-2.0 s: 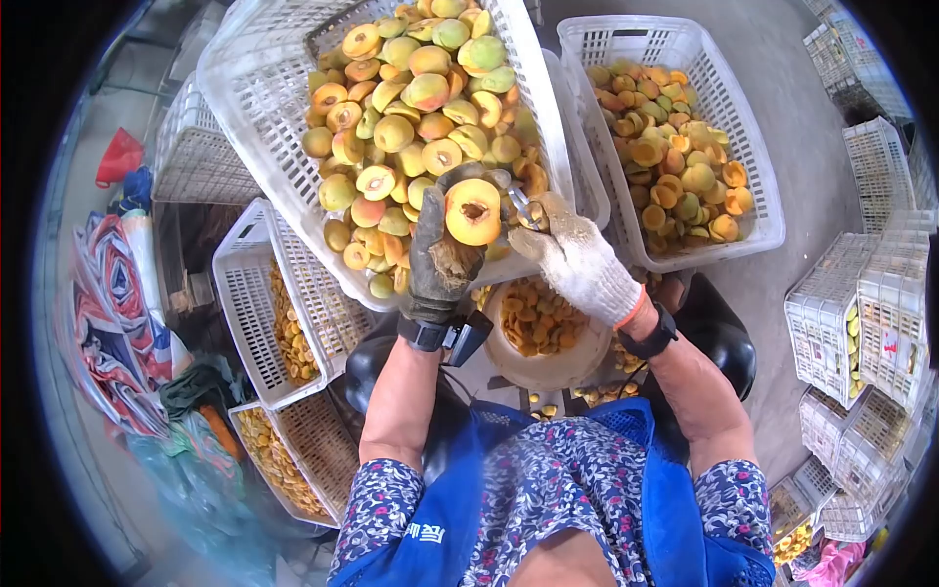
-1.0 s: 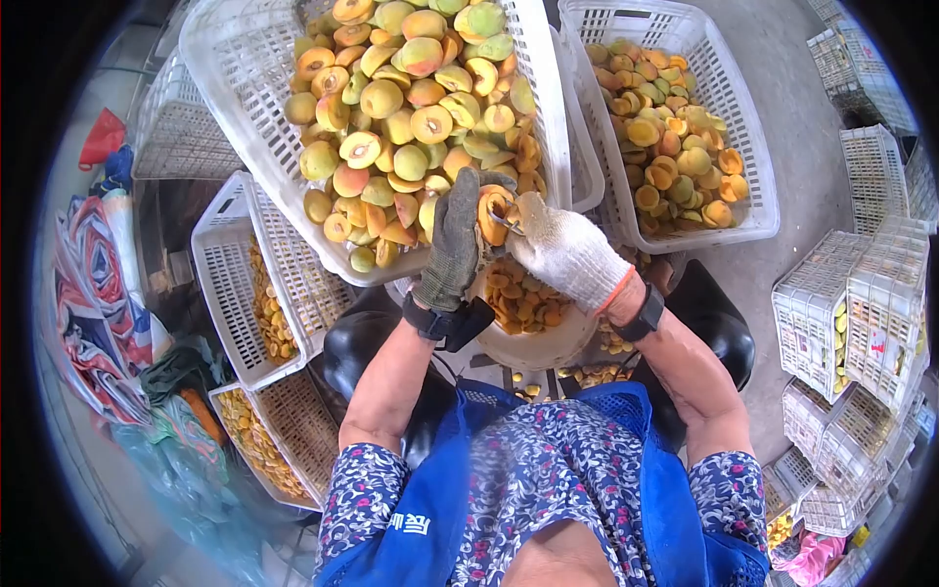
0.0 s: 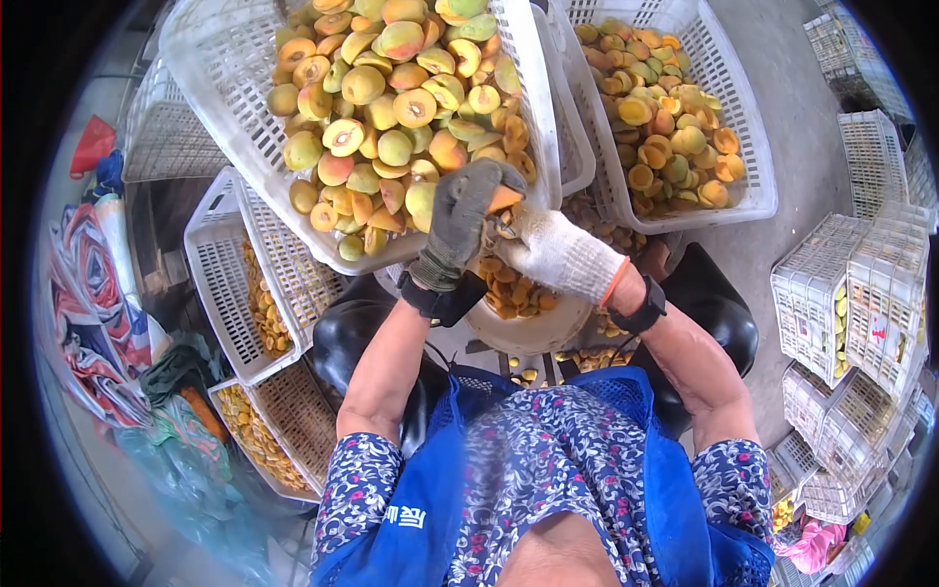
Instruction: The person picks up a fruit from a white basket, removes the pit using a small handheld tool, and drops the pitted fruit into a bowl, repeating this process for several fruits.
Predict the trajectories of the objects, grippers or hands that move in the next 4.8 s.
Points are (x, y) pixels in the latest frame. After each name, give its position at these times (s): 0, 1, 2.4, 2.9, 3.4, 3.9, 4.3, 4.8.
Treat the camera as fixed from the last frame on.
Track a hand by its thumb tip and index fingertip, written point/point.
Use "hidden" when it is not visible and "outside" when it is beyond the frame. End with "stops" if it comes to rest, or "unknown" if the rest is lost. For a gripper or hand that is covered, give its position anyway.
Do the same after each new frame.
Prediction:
small metal pitting tool: (502, 226) hidden (526, 173) (515, 191) (511, 199) (500, 233) (504, 220) (509, 201)
yellow peach half: hidden (435, 187) (501, 150) (499, 172) (503, 183) (499, 212) (457, 226) hidden
left hand: (490, 171)/(512, 184) (452, 201)/(433, 171) (515, 187)/(487, 127) (505, 170)/(502, 147) (485, 144)/(515, 147) (488, 171)/(511, 198) (450, 183)/(473, 193) (414, 157)/(394, 127)
right hand: (502, 248)/(500, 233) (556, 260)/(559, 252) (517, 216)/(516, 193) (511, 215)/(517, 214) (511, 231)/(509, 216) (499, 268)/(495, 262) (555, 299)/(553, 292) (542, 262)/(539, 251)

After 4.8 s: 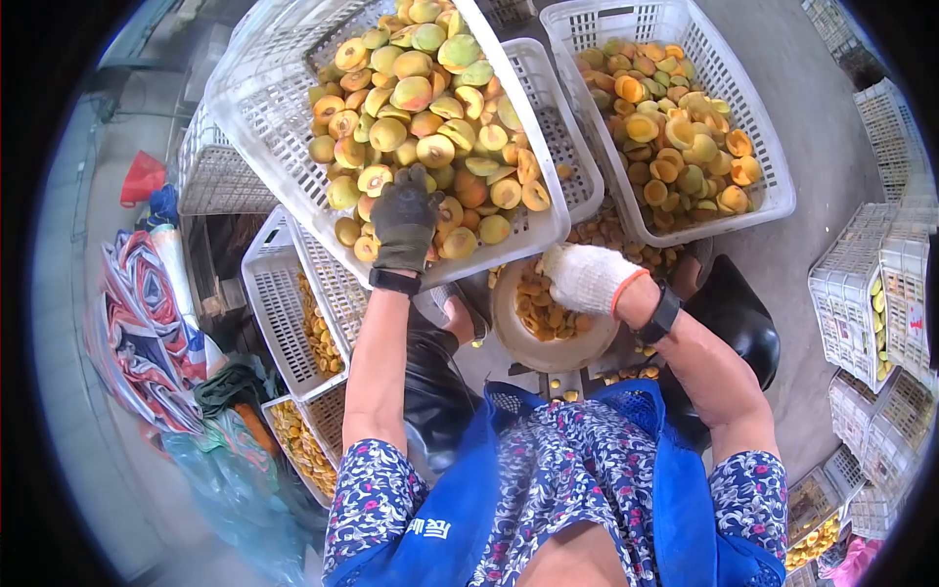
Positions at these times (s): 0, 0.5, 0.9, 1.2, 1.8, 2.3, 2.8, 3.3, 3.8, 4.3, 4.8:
small metal pitting tool: (510, 227) (512, 209) (519, 210) (523, 221) (503, 234) (525, 202) (523, 216) (519, 235) (514, 249) hidden hidden
yellow-orange peach half: hidden (478, 198) (499, 196) (506, 204) (491, 221) (495, 191) (502, 209) (504, 217) (498, 230) (477, 239) hidden
yellow peach half: (436, 150) (436, 150) (436, 150) (436, 150) (436, 150) (436, 150) (436, 150) (436, 150) (436, 150) (436, 150) (448, 165)
left hand: (438, 194)/(419, 169) (475, 218)/(464, 170) (506, 221)/(486, 174) (509, 222)/(502, 188) (468, 196)/(499, 198) (478, 191)/(493, 163) (471, 195)/(506, 182) (489, 196)/(519, 206) (480, 199)/(510, 218) (463, 213)/(484, 222) (445, 155)/(431, 132)
right hand: (553, 280)/(553, 271) (527, 249)/(522, 240) (534, 253)/(522, 237) (525, 246)/(530, 245) (502, 256)/(502, 251) (537, 237)/(535, 227) (533, 241)/(533, 233) (528, 258)/(532, 251) (513, 269)/(514, 259) (547, 293)/(542, 280) (563, 285)/(559, 274)

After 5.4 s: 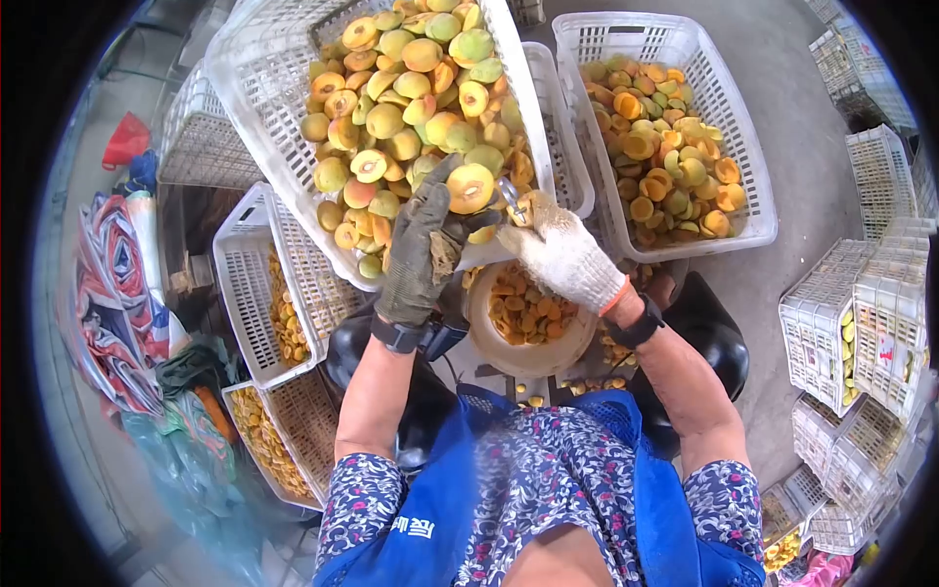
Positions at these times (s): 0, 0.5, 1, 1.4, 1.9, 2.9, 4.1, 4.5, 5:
small metal pitting tool: (515, 205) (506, 207) (495, 228) (484, 244) (478, 264) (525, 204) (498, 235) (490, 267) (503, 275)
yellow peach half: (469, 188) (487, 191) (485, 210) (478, 226) (478, 241) hidden hidden hidden hidden
yellow peach half: hidden hidden hidden hidden hidden (478, 171) (488, 217) (487, 240) (441, 240)
left hand: (439, 184)/(460, 157) (474, 201)/(474, 171) (474, 201)/(482, 182) (454, 190)/(489, 203) (460, 203)/(490, 228) (457, 166)/(478, 150) (467, 181)/(497, 191) (494, 213)/(505, 228) (442, 215)/(455, 221)
right hand: (519, 253)/(516, 239) (518, 247)/(512, 236) (502, 266)/(504, 258) (485, 268)/(486, 262) (481, 279)/(469, 278) (527, 250)/(522, 232) (490, 259)/(489, 244) (490, 286)/(492, 278) (508, 284)/(490, 288)

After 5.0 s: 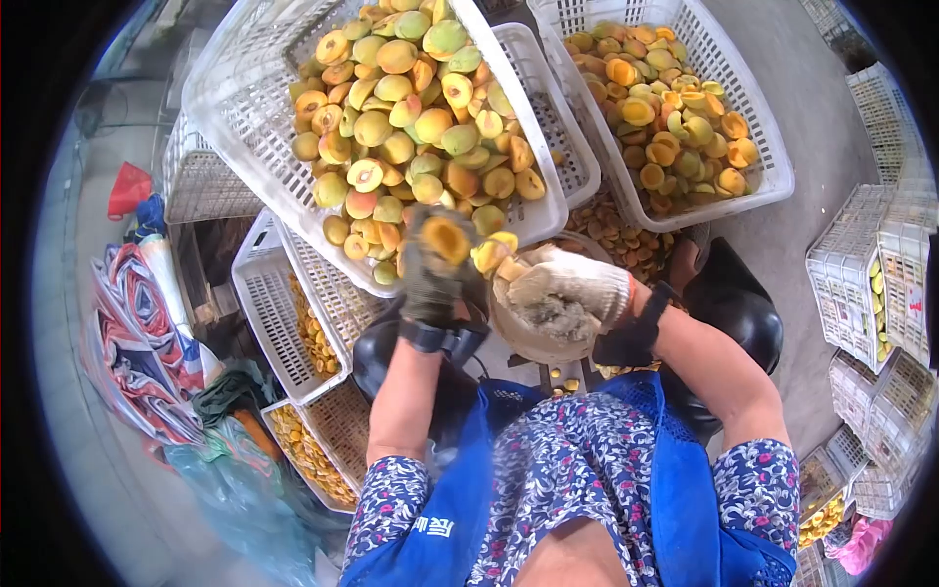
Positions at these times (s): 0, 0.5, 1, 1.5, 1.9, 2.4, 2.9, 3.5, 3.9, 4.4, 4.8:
small metal pitting tool: (509, 267) (526, 258) (533, 278) (527, 235) (521, 195) (496, 217) (499, 230) (502, 239) (502, 259) (504, 228) (506, 201)
small yellow peach half: hidden hidden (419, 198) (551, 115) (631, 78) stops
yellow-green peach half: hidden hidden hidden hidden (451, 169) (471, 205) (481, 221) (483, 231) (476, 245) (416, 234) hidden
left hand: (442, 214)/(456, 217) (434, 184)/(415, 174) (391, 198)/(419, 175) (466, 151)/(463, 123) (449, 183)/(444, 150) (474, 203)/(469, 174) (442, 196)/(491, 195) (455, 205)/(488, 199) (450, 203)/(489, 234) (389, 207)/(428, 210) (430, 167)/(420, 149)
right hand: (515, 276)/(499, 282) (551, 287)/(548, 279) (544, 293)/(545, 287) (549, 268)/(549, 259) (530, 243)/(527, 224) (512, 245)/(508, 233) (519, 257)/(518, 243) (504, 264)/(514, 273) (506, 283)/(517, 282) (531, 309)/(534, 301) (546, 284)/(547, 271)

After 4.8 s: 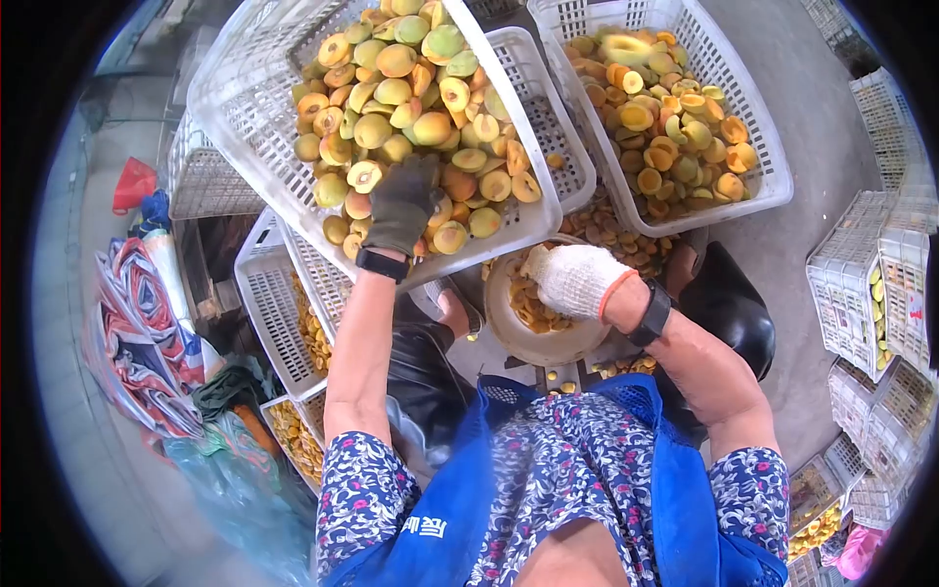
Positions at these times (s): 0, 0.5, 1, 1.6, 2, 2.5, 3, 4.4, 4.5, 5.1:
small metal pitting tool: (499, 204) (501, 168) (478, 199) (478, 195) (483, 196) (487, 188) (490, 194) hidden hidden hidden
greenish peach half: hidden (455, 184) (467, 208) (432, 187) (455, 182) (461, 175) (465, 179) (422, 173) (474, 120) hidden
left hand: (428, 170)/(419, 152) (429, 189)/(451, 165) (466, 210)/(475, 189) (420, 199)/(430, 161) (455, 198)/(448, 159) (465, 192)/(456, 155) (472, 198)/(458, 158) (384, 174)/(395, 149) (415, 140)/(415, 109) (454, 192)/(453, 172)
right hand: (540, 286)/(541, 274) (486, 232)/(496, 182) (482, 228)/(482, 193) (502, 238)/(478, 218) (506, 240)/(488, 223) (501, 231)/(490, 218) (497, 229)/(493, 219) (541, 291)/(541, 280) (538, 284)/(537, 273) (548, 277)/(548, 271)

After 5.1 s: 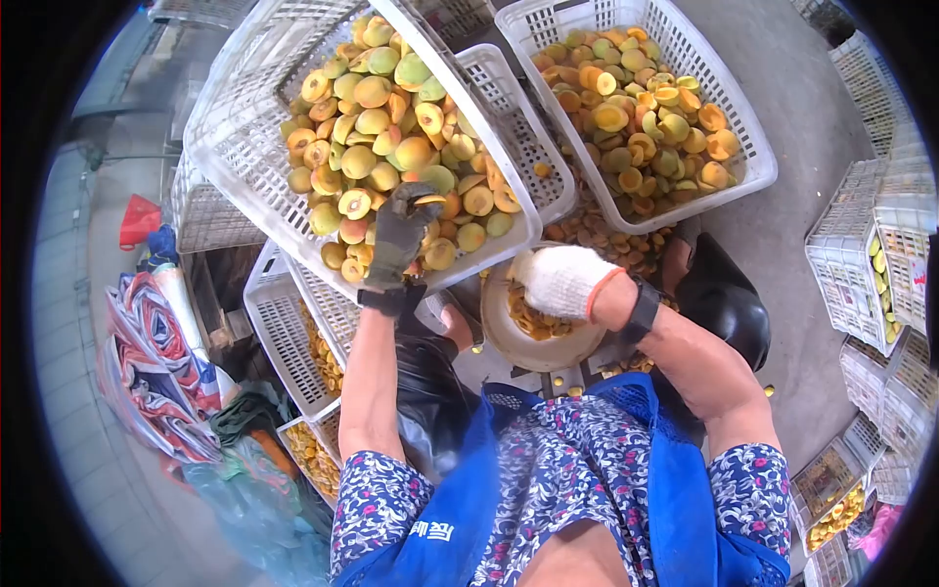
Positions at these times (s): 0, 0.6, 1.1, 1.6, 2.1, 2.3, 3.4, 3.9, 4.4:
small metal pitting tool: hidden (676, 88) (723, 77) (630, 89) (496, 203) (493, 202) hidden hidden (502, 204)
yellow-orange peach half: (428, 201) (546, 52) hidden hidden hidden hidden hidden hidden hidden
yellow peach half: hidden hidden hidden (449, 180) (469, 188) (468, 186) hidden hidden hidden
yellow-green peach half: hidden hidden hidden (504, 218) (504, 218) (504, 218) (504, 218) (511, 214) (472, 196)
left hand: (437, 211)/(434, 192) (556, 75)/(554, 59) (482, 182)/(460, 174) (442, 175)/(447, 169) (454, 200)/(450, 169) (463, 200)/(461, 166) (452, 218)/(460, 216) (511, 218)/(508, 190) (439, 191)/(473, 177)
right hand: (530, 284)/(531, 278) (658, 88)/(642, 85) (691, 82)/(672, 84) (612, 117)/(602, 117) (516, 238)/(502, 223) (514, 246)/(504, 234) (552, 301)/(554, 299) (555, 273)/(552, 265) (522, 241)/(511, 231)

